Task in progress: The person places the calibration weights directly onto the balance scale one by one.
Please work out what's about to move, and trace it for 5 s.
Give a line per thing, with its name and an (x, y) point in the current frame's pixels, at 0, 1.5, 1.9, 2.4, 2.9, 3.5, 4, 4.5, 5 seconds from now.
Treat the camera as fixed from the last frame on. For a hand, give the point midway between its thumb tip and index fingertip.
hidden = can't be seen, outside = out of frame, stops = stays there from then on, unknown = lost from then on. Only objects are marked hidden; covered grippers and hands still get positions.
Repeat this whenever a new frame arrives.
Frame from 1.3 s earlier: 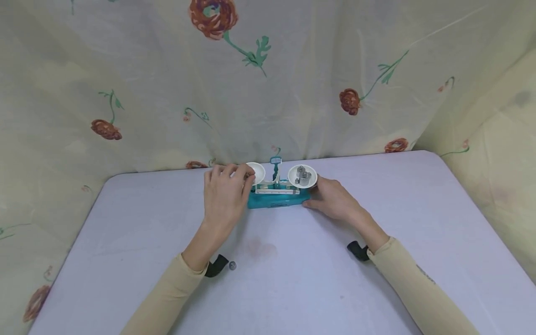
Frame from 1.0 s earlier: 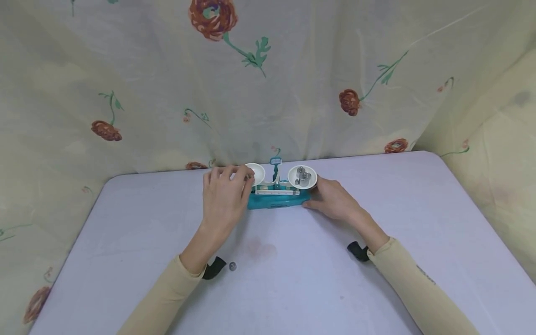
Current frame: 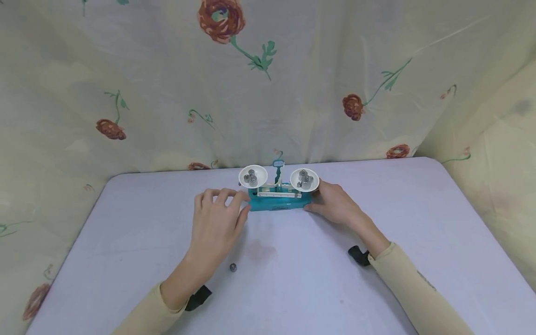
small metal calibration weight: (233, 267) hidden hidden hidden hidden (242, 255) (240, 239) (244, 224) (245, 203)
left hand: (255, 202) (255, 243) (252, 251) (248, 259) (245, 261) (242, 250) (245, 237) (250, 222) (253, 204)

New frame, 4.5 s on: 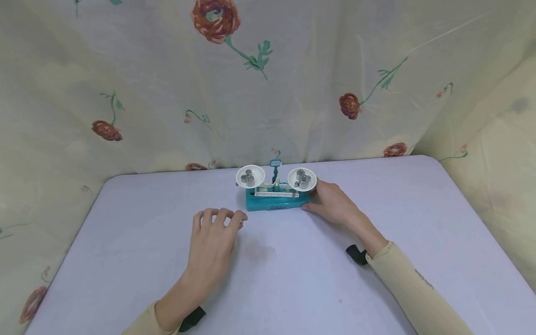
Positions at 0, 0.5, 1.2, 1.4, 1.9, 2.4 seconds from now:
small metal calibration weight: (241, 224) (242, 203) (249, 183) (251, 179) (255, 172) (256, 172)
left hand: (248, 222) (250, 204) (259, 184) (261, 179) (265, 172) (266, 172)

